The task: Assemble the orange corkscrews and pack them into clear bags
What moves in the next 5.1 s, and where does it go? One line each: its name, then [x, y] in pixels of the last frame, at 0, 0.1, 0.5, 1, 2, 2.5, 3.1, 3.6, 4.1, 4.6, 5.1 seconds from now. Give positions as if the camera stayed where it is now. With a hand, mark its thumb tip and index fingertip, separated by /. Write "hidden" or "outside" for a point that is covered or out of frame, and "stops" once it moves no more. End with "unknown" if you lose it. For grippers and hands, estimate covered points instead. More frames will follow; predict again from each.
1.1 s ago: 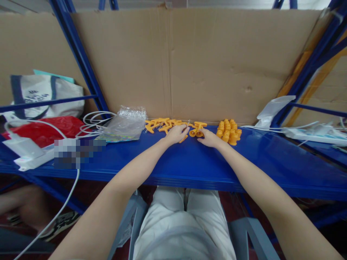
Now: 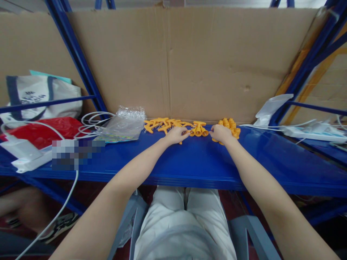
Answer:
orange corkscrew T-handle: [181, 139] [181, 139] [181, 139] [181, 139] [184, 136] hidden hidden hidden [186, 129] stops
orange corkscrew sleeve: [215, 138] [214, 138] [208, 142] [208, 140] [204, 130] [201, 132] [199, 133] [199, 131] stops
left hand: [189, 133]/[185, 136] [189, 133]/[186, 137] [189, 134]/[187, 136] [190, 135]/[187, 137] [190, 135]/[187, 137] [190, 133]/[189, 134] [193, 133]/[194, 134] [188, 128]/[193, 127] [191, 130]/[190, 125] stops
right hand: [209, 132]/[210, 131] [210, 132]/[209, 132] [201, 134]/[198, 134] [203, 143]/[204, 139] [204, 133]/[198, 128] [202, 134]/[194, 130] [194, 135]/[191, 131] [194, 132]/[191, 127] [195, 132]/[191, 130] [196, 134]/[194, 129] [196, 133]/[195, 129]

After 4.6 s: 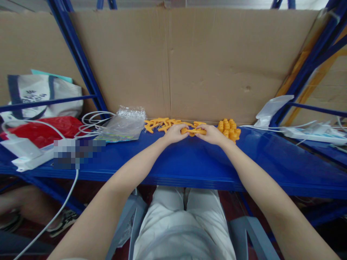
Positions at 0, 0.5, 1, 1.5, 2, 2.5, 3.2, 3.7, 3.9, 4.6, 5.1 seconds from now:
orange corkscrew T-handle: [186, 131] [186, 130] [186, 130] [185, 129] [183, 128] [184, 128] [183, 128] [182, 128] [182, 127] [183, 127] [194, 119]
orange corkscrew sleeve: [201, 131] [201, 131] [201, 131] [200, 129] [198, 128] [200, 129] [196, 129] [196, 128] [196, 128] [197, 127] [207, 121]
left hand: [188, 133]/[189, 130] [187, 132]/[190, 127] [187, 131]/[190, 126] [185, 130]/[187, 126] [183, 129]/[185, 125] [184, 130]/[185, 126] [182, 130]/[183, 126] [182, 130]/[183, 126] [182, 129]/[183, 126] [183, 129]/[183, 125] [182, 131]/[183, 122]
right hand: [196, 134]/[194, 129] [196, 133]/[195, 129] [195, 133]/[196, 128] [200, 129]/[194, 123] [198, 126]/[198, 130] [201, 120]/[197, 132] [197, 126]/[200, 133] [196, 131]/[198, 128] [196, 129]/[198, 129] [197, 129]/[199, 127] [205, 125]/[206, 118]

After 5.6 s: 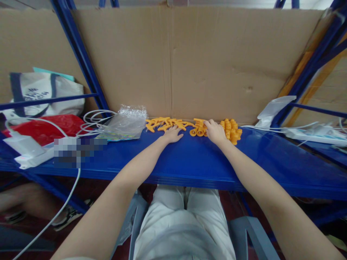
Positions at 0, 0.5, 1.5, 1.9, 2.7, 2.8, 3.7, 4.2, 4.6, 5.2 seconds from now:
orange corkscrew T-handle: [179, 126] [179, 126] [183, 127] [184, 130] [183, 133] [183, 134] [184, 138] [189, 138] [188, 137] [183, 129]
orange corkscrew sleeve: hidden hidden hidden hidden [225, 141] [225, 141] [209, 140] [210, 135] [209, 135] [205, 135]
left hand: [183, 135]/[183, 130] [178, 133]/[180, 131] [182, 131]/[184, 134] [182, 134]/[189, 133] [185, 134]/[184, 137] [185, 135]/[184, 138] [180, 139]/[188, 135] [182, 139]/[193, 136] [181, 138]/[188, 136] unknown
right hand: [207, 128]/[203, 124] [205, 134]/[203, 130] [203, 134]/[202, 128] [204, 137]/[202, 128] [218, 124]/[219, 125] [219, 126]/[221, 126] [206, 144]/[206, 141] [208, 141]/[207, 136] stops

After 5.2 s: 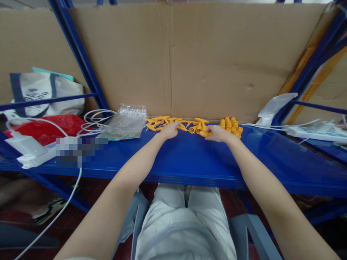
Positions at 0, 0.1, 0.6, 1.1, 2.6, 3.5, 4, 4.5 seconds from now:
orange corkscrew sleeve: [205, 134] [205, 134] [204, 131] [203, 131] [201, 129] stops
right hand: [206, 138]/[207, 135] [205, 137]/[206, 135] [203, 136]/[202, 132] [201, 134]/[196, 130] [203, 132]/[200, 124] [204, 124]/[202, 129] [204, 124]/[201, 127] [203, 126]/[204, 130]

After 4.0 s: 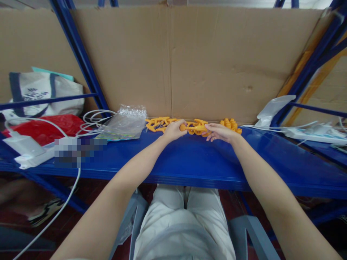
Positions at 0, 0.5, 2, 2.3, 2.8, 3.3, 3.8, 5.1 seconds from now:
orange corkscrew T-handle: [185, 128] [185, 128] [185, 129] [185, 128] [185, 129] [184, 128] [184, 128] [195, 118]
orange corkscrew sleeve: [201, 129] [200, 129] [201, 130] [201, 130] [200, 129] [199, 129] [199, 130] [208, 119]
left hand: [185, 130]/[186, 126] [185, 130]/[186, 126] [185, 131]/[186, 126] [186, 131]/[186, 126] [185, 131]/[186, 126] [184, 131]/[185, 125] [184, 131]/[185, 126] [184, 129]/[185, 118]
right hand: [203, 125]/[201, 129] [202, 127]/[203, 131] [203, 121]/[200, 135] [202, 121]/[201, 134] [202, 122]/[200, 132] [200, 128]/[200, 129] [200, 128]/[200, 129] [207, 120]/[209, 117]

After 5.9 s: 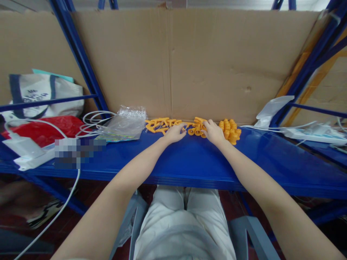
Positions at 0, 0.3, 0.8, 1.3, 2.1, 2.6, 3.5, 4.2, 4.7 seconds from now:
left hand: [185, 131]/[187, 126] [185, 132]/[187, 127] [184, 133]/[187, 132] [184, 133]/[187, 134] [185, 133]/[187, 134] [185, 134]/[187, 135] [171, 120]/[172, 122] [145, 130]/[137, 125] [144, 128]/[141, 123]
right hand: [202, 130]/[200, 124] [202, 130]/[201, 125] [205, 129]/[199, 127] [203, 130]/[198, 125] [205, 132]/[198, 128] [204, 135]/[198, 129] [209, 126]/[204, 125] stops

